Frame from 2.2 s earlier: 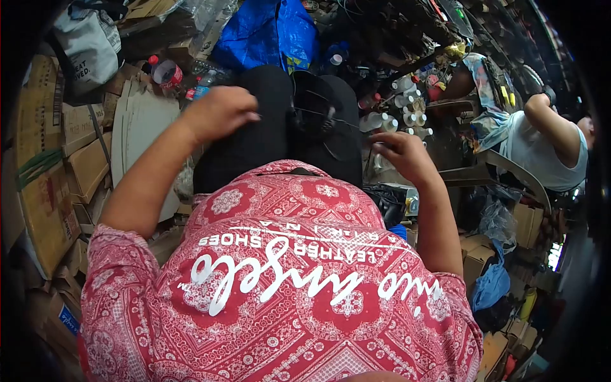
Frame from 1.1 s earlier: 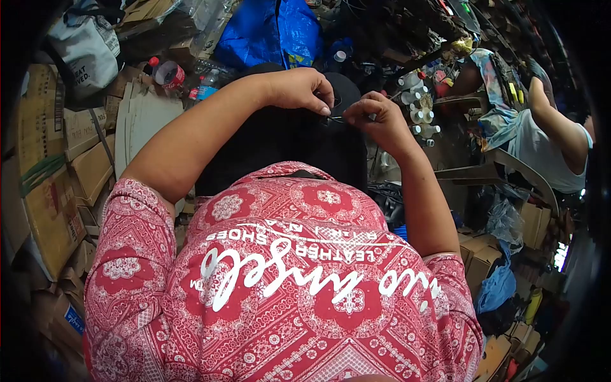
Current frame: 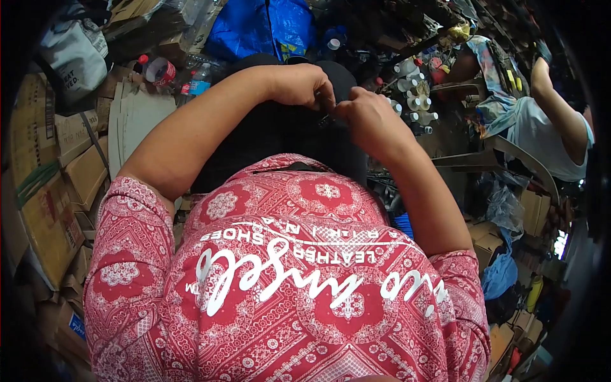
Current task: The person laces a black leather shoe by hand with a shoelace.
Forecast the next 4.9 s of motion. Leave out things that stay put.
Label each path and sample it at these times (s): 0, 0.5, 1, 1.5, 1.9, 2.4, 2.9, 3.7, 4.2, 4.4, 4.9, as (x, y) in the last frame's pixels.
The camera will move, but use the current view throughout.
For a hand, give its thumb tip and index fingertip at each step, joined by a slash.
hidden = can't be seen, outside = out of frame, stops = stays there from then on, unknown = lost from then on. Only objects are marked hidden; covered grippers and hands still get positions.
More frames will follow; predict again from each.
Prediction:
black leather shoe: (309, 115) (310, 101) (310, 100) (310, 100) (309, 94) (314, 90) (320, 93) (345, 70) (345, 70) (308, 112) (314, 114)
thin black shoelace: (329, 117) (328, 113) (328, 114) (329, 113) (325, 111) (333, 116) (334, 114) (365, 94) (365, 94) (326, 108) (340, 117)
left hand: (316, 112)/(329, 108) (298, 106)/(302, 91) (266, 12)/(262, 41) (254, 29)/(248, 53) (294, 119)/(286, 105) (322, 135)/(314, 126) (323, 131)/(311, 122) unknown
right hand: (354, 120)/(337, 114) (370, 114)/(363, 117) (378, 154)/(378, 157) (376, 155)/(385, 164) (400, 155)/(402, 129) (377, 305)/(325, 296) (452, 326)/(421, 332) unknown

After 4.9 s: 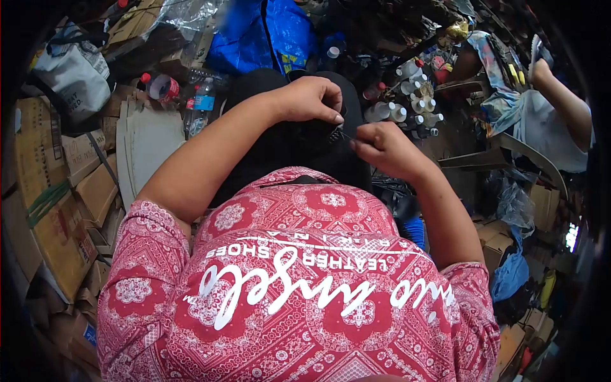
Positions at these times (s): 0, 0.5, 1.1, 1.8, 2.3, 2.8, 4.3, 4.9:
black leather shoe: (316, 130) (311, 121) (311, 121) (312, 124) (309, 123) (313, 115) (317, 117) (319, 117)
thin black shoelace: (341, 134) (330, 120) (326, 120) (333, 123) (329, 122) (325, 124) (331, 121) (333, 121)
left hand: (337, 122)/(332, 113) (328, 113)/(334, 112) (329, 114)/(335, 114) (327, 120)/(338, 118) (326, 116)/(338, 111) (293, 128)/(306, 120) (310, 124)/(319, 114) (316, 121)/(320, 111)
right hand: (354, 146)/(367, 148) (361, 138)/(352, 126) (352, 140)/(347, 126) (356, 132)/(345, 125) (343, 131)/(339, 122) (352, 144)/(340, 129) (346, 132)/(338, 120) (345, 131)/(339, 120)

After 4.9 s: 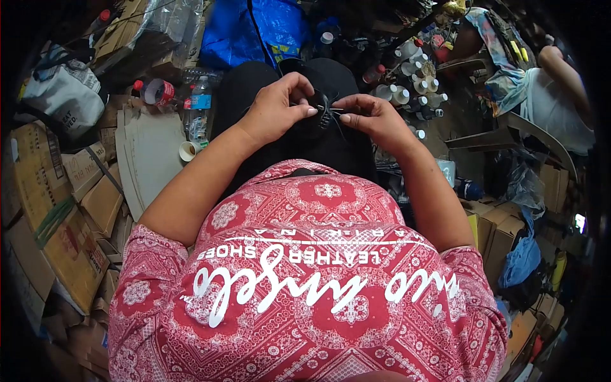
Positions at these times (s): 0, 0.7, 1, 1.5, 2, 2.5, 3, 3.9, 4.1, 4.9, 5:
black leather shoe: (312, 107) (312, 108) (316, 111) (315, 107) (322, 111) (311, 105) (311, 105) (305, 117) (302, 117) (308, 124) (308, 122)
thin black shoelace: (327, 110) (328, 112) (328, 115) (327, 112) (333, 113) (323, 115) (317, 118) (325, 107) (323, 110) (328, 123) (325, 122)
left hand: (311, 110)/(314, 100) (311, 116)/(319, 104) (317, 116)/(321, 106) (304, 111)/(306, 107) (312, 112)/(313, 108) (274, 114)/(280, 110) (215, 41)/(235, 61) (314, 105)/(321, 94) (314, 110)/(316, 102) (313, 123)/(328, 118) (313, 118)/(329, 113)
right hand: (343, 118)/(335, 107) (344, 121)/(334, 110) (337, 115)/(334, 109) (350, 125)/(354, 122) (376, 95)/(376, 91) (357, 119)/(351, 117) (404, 66)/(386, 74) (353, 112)/(345, 101) (346, 110)/(340, 103) (349, 125)/(340, 123) (346, 123)/(338, 120)

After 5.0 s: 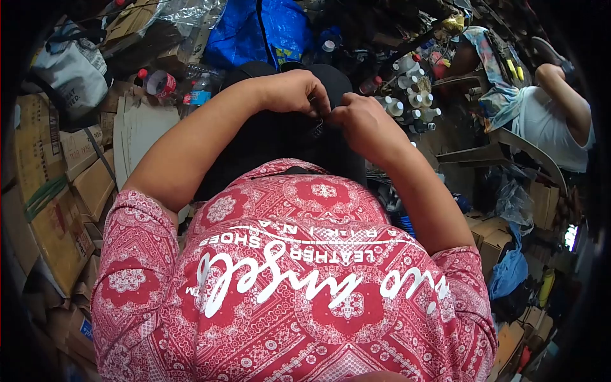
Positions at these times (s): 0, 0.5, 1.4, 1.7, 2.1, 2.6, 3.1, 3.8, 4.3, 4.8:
black leather shoe: (305, 121) (303, 102) (303, 102) (305, 116) (310, 117) (310, 113) stops
thin black shoelace: (322, 122) (321, 113) (319, 118) (323, 119) (327, 119) (334, 121) (326, 116) stops
left hand: (310, 118)/(325, 115) (245, 124)/(242, 116) (261, 54)/(266, 55) (323, 109)/(319, 98) (329, 111)/(323, 101) (326, 109)/(323, 103) (320, 107)/(327, 105) (321, 109)/(328, 107) (316, 113)/(328, 110) (317, 114)/(328, 109)
right hand: (341, 124)/(334, 121) (459, 116)/(444, 113) (415, 121)/(410, 113) (331, 119)/(337, 115) (334, 127)/(346, 127) (363, 134)/(358, 124) (353, 125)/(342, 116) (342, 123)/(337, 117) (345, 121)/(335, 115) (337, 120)/(332, 114)

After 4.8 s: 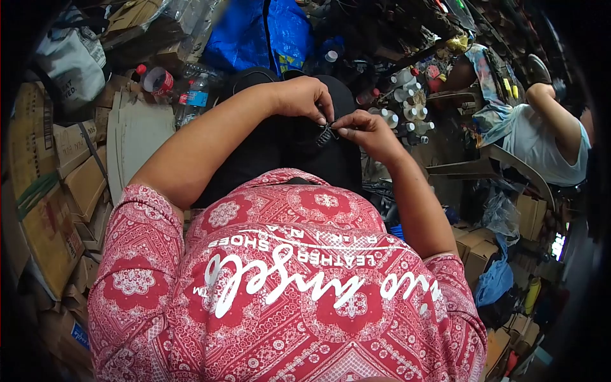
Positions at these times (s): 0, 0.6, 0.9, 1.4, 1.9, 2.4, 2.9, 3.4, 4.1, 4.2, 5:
black leather shoe: (308, 125) (313, 118) (314, 118) (316, 116) (315, 115) (315, 116) (316, 118) (315, 121) (316, 126) (316, 125) (322, 117)
left hand: (320, 127)/(330, 122) (288, 126)/(298, 123) (288, 126)/(294, 121) (298, 131)/(305, 126) (294, 116)/(301, 110) (290, 128)/(298, 123) (301, 123)/(310, 122) (306, 126)/(315, 125) (305, 124)/(316, 119) (308, 121)/(318, 116) (305, 122)/(305, 117)
right hand: (339, 134)/(335, 128) (343, 147)/(334, 133) (346, 147)/(336, 131) (342, 153)/(333, 135) (344, 150)/(334, 133) (345, 152)/(334, 134) (350, 136)/(337, 129) (348, 139)/(334, 129) (343, 132)/(334, 122) (344, 132)/(334, 123) (345, 130)/(348, 131)

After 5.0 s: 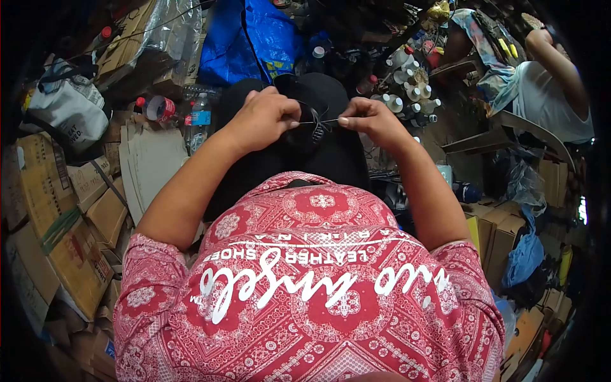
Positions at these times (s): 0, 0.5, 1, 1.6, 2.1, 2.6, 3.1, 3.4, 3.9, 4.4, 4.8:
black leather shoe: (305, 117) (309, 123) (300, 120) (300, 120) (300, 120) (300, 120) (301, 127) (299, 129) stops
thin black shoelace: (320, 122) (324, 126) (323, 123) (312, 126) (319, 126) (314, 127) (322, 123) (320, 123) (319, 130) stops
left hand: (296, 124)/(295, 119) (303, 127)/(308, 123) (304, 126)/(306, 122) (191, 107)/(195, 110) (165, 132)/(162, 126) (196, 114)/(198, 100) (312, 121)/(313, 113) (315, 124)/(315, 120) (314, 127)/(322, 123) (308, 132)/(321, 127) (309, 125)/(315, 115)
right hand: (338, 124)/(341, 124) (371, 140)/(374, 139) (349, 123)/(346, 119) (396, 103)/(392, 108) (384, 142)/(383, 136) (411, 164)/(399, 158) (340, 121)/(333, 116) (331, 132)/(327, 124) (332, 140)/(328, 131) (338, 133)/(328, 130) (332, 132)/(326, 127)

